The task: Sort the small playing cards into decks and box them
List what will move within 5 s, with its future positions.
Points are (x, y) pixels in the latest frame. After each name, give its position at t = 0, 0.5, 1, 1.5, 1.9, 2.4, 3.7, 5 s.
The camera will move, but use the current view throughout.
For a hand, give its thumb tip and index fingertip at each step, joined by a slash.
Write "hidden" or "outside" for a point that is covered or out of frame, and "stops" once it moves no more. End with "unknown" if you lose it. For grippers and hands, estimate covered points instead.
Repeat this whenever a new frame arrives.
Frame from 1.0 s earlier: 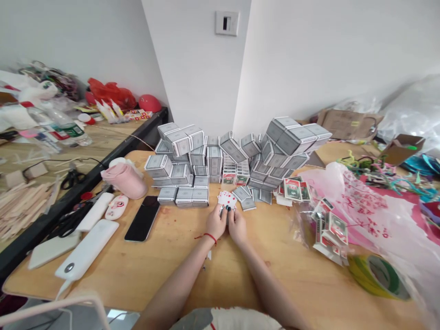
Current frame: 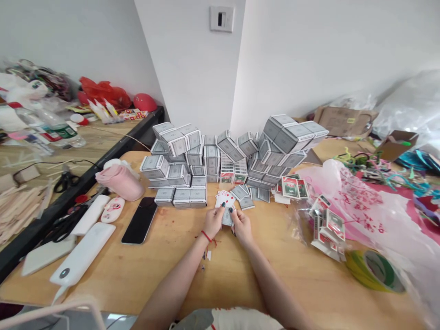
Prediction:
folded grey-backed playing card: (228, 215) (245, 196) hidden hidden hidden hidden hidden hidden
left hand: (224, 208)/(221, 220) (226, 212)/(228, 208) (229, 209)/(229, 199) (227, 206)/(225, 200) (227, 206)/(227, 196) (222, 200)/(221, 193) (222, 200)/(226, 201) (219, 198)/(220, 195)
right hand: (232, 210)/(233, 220) (244, 208)/(243, 204) (237, 202)/(235, 199) (241, 199)/(239, 197) (235, 200)/(234, 199) (238, 199)/(238, 202) (238, 197)/(237, 203) (228, 204)/(228, 206)

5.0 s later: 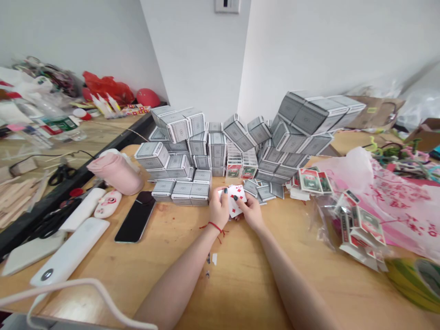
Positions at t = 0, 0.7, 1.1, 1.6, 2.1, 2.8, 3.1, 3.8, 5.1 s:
left hand: (225, 192)/(226, 189) (235, 198)/(234, 192) (233, 195)/(234, 198) (230, 191)/(231, 199) (231, 193)/(232, 197) (231, 192)/(233, 196) (231, 192)/(232, 197) (230, 192)/(230, 200) (238, 198)/(237, 198)
right hand: (236, 199)/(236, 201) (245, 194)/(244, 194) (245, 194)/(243, 194) (241, 195)/(240, 198) (239, 198)/(240, 197) (238, 199)/(240, 197) (238, 198)/(239, 196) stops

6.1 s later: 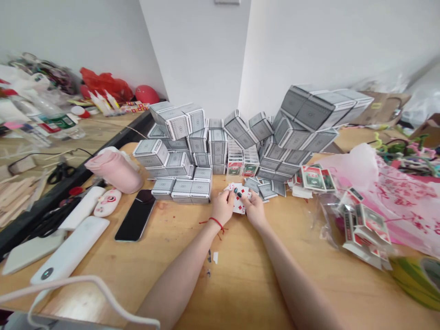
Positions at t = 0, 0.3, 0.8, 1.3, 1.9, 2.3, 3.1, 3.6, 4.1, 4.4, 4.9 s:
left hand: (233, 193)/(233, 201) (231, 191)/(232, 203) (229, 191)/(230, 200) (228, 190)/(229, 201) (232, 196)/(231, 196) (233, 198)/(233, 195) stops
right hand: (240, 195)/(242, 196) (243, 193)/(243, 200) (240, 194)/(240, 201) (241, 195)/(236, 194) (240, 197)/(237, 196) (243, 197)/(242, 188) (245, 196)/(243, 186) (243, 195)/(240, 193) (246, 195)/(243, 187) (248, 194)/(245, 188) (246, 194)/(241, 190)

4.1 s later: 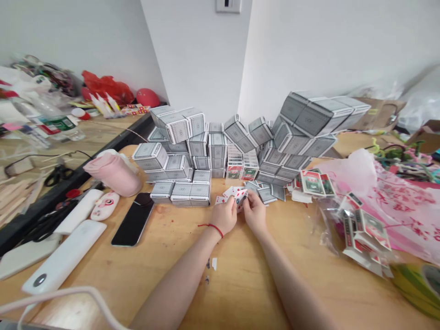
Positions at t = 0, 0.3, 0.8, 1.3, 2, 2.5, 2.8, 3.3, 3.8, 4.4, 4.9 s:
red diamond playing cards: (239, 196) (239, 197) (239, 196) (237, 196) (235, 195) (234, 196) (232, 196) (232, 197) (230, 203) stops
left hand: (235, 204)/(234, 204) (236, 205)/(235, 204) (235, 203)/(234, 202) (233, 201)/(233, 202) (230, 198)/(230, 202) (228, 196)/(228, 204) (226, 195)/(226, 204) (239, 202)/(237, 204) (235, 197)/(236, 197) (228, 196)/(228, 184) (226, 197)/(228, 185)
right hand: (246, 199)/(243, 191) (248, 198)/(245, 193) (245, 198)/(241, 194) (243, 199)/(238, 198) (242, 200)/(238, 201) (244, 198)/(238, 200) (239, 201)/(237, 201) (237, 203)/(239, 206) (231, 205)/(230, 203) (237, 202)/(239, 187) (236, 203)/(238, 190)

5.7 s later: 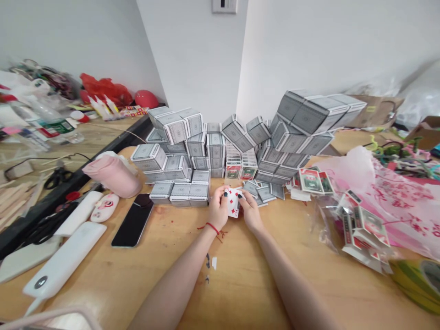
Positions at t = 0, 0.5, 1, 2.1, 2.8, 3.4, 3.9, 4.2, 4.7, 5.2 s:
left hand: (227, 196)/(229, 188) (228, 198)/(233, 193) (230, 198)/(233, 190) (230, 196)/(232, 195) (231, 193)/(230, 198) (230, 194)/(227, 201) (230, 195)/(229, 201) (231, 197)/(230, 201) (232, 195)/(234, 201) (235, 197)/(234, 202)
right hand: (239, 198)/(235, 193) (240, 199)/(235, 195) (241, 197)/(237, 193) (240, 199)/(238, 197) (243, 201)/(238, 198) (239, 199)/(234, 195) (240, 195)/(238, 200) (237, 198)/(239, 202) stops

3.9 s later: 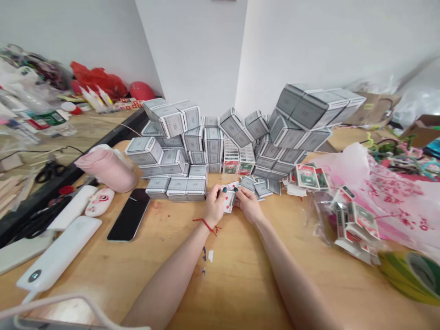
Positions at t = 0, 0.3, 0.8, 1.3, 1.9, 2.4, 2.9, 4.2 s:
red diamond playing cards: (230, 199) (230, 199) (230, 201) (230, 203) (229, 190) (232, 195) (232, 196) (228, 203)
left hand: (227, 190)/(226, 196) (228, 193)/(227, 196) (229, 190)/(231, 196) (232, 193)/(231, 197) (225, 191)/(226, 185) (229, 192)/(226, 181) (226, 195)/(230, 192) (221, 193)/(229, 193)

